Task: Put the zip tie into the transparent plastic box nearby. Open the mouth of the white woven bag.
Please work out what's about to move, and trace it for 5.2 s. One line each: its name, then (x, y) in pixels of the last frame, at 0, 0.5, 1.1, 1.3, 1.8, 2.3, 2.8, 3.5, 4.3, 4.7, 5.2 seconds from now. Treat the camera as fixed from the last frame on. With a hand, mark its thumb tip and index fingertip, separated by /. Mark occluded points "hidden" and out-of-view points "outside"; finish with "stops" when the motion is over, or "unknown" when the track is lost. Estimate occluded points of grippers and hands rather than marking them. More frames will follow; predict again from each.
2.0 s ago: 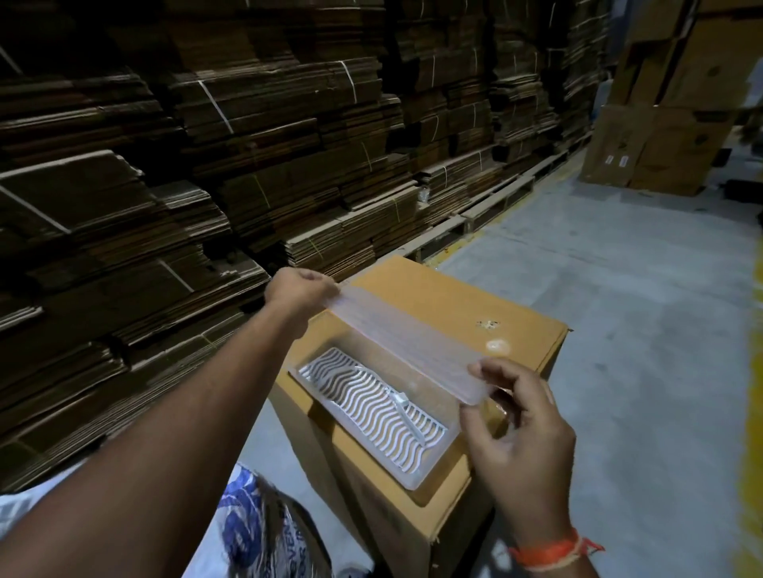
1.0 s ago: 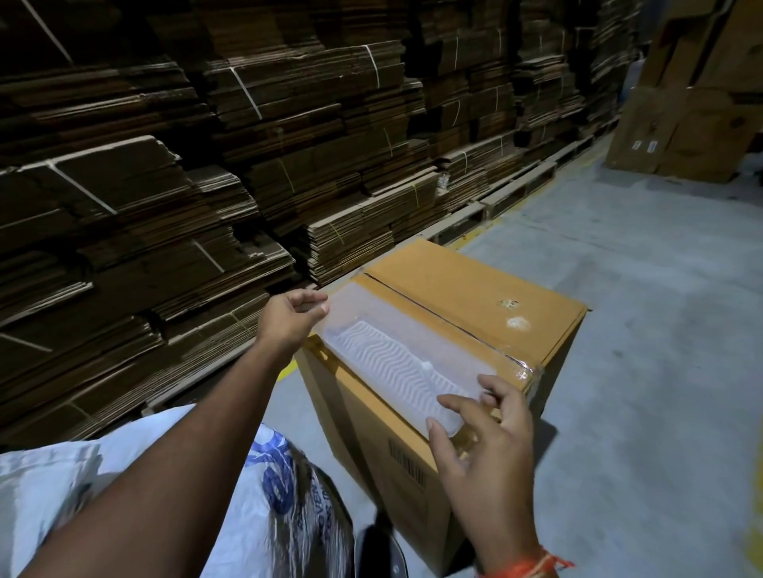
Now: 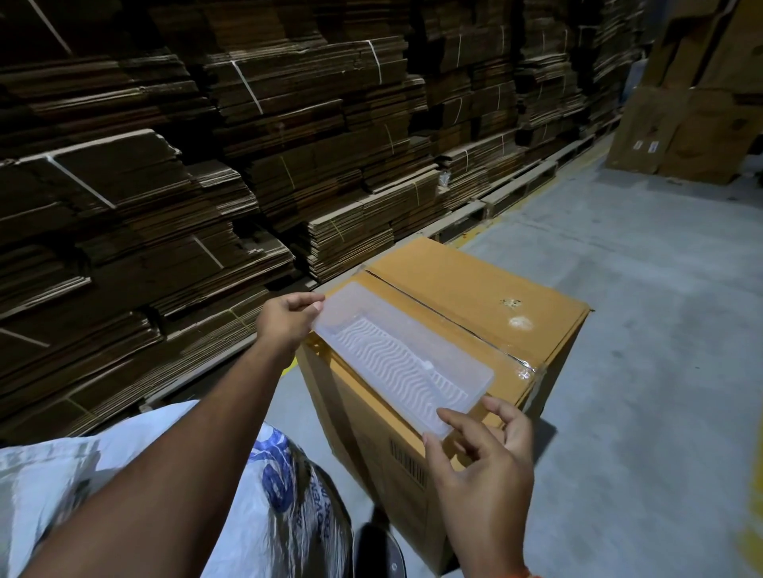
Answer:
translucent plastic box lid: (403, 358) (406, 358) (402, 360) (401, 360) (401, 358) (392, 324) stops
white woven bag: (234, 507) (234, 507) (234, 507) (234, 507) (234, 507) (234, 507) (234, 507) (234, 507) outside outside outside
left hand: (317, 304)/(321, 298) (324, 300)/(327, 298) (345, 288)/(351, 284) (346, 288)/(350, 286) (338, 291)/(343, 286) (190, 493)/(200, 476) outside outside outside outside outside
right hand: (413, 444)/(427, 418) (437, 422)/(441, 414) (485, 372)/(482, 361) (485, 373)/(482, 361) (477, 375)/(479, 364) (362, 483)/(357, 464) outside (33, 573)/outside (19, 545)/(19, 509) outside outside

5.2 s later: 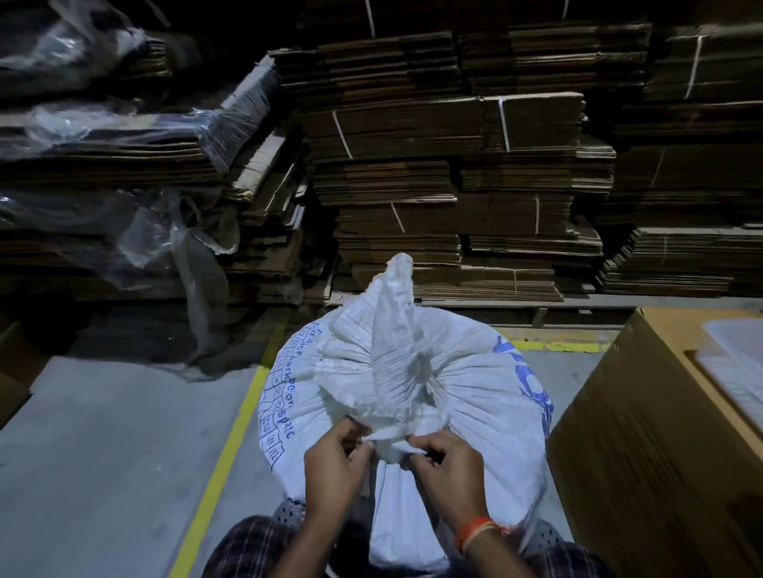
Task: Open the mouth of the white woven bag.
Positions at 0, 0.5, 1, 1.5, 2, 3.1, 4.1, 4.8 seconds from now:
white woven bag: (399, 417) (398, 425) (400, 421) (397, 418) (400, 425) (400, 424) (410, 433) (406, 414)
left hand: (372, 449)/(371, 439) (331, 353)/(319, 340) (364, 386)/(363, 378) (369, 394)/(365, 371) (331, 408)/(317, 370) (343, 364)/(340, 347) (295, 397)/(309, 390) (367, 329)/(375, 312)
right hand: (415, 462)/(405, 446) (421, 461)/(405, 444) (415, 431)/(407, 418) (395, 355)/(393, 330) (462, 372)/(470, 383) (454, 351)/(451, 348) (519, 425)/(521, 431) (452, 350)/(448, 334)

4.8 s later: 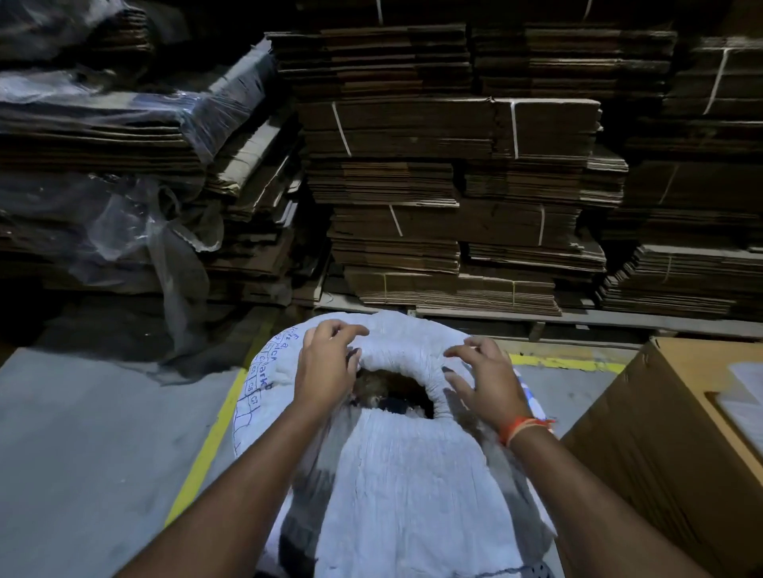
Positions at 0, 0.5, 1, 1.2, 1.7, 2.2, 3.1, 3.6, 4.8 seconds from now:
white woven bag: (396, 447) (399, 424) (397, 422) (398, 419) (393, 426) (390, 453) (385, 499) (397, 474) (394, 474)
left hand: (357, 349)/(366, 331) (360, 348)/(376, 350) (352, 330)/(364, 328) (356, 324)/(369, 321) (319, 381)/(312, 359) (315, 439)/(318, 392) (303, 448)/(293, 407) (375, 467)/(352, 440) (301, 413)/(307, 404)
right hand: (450, 377)/(446, 358) (425, 380)/(434, 349) (455, 366)/(455, 372) (463, 347)/(462, 349) (408, 432)/(422, 425) (419, 452)/(425, 439) (419, 469)/(414, 475) (423, 457)/(426, 410) (461, 415)/(465, 415)

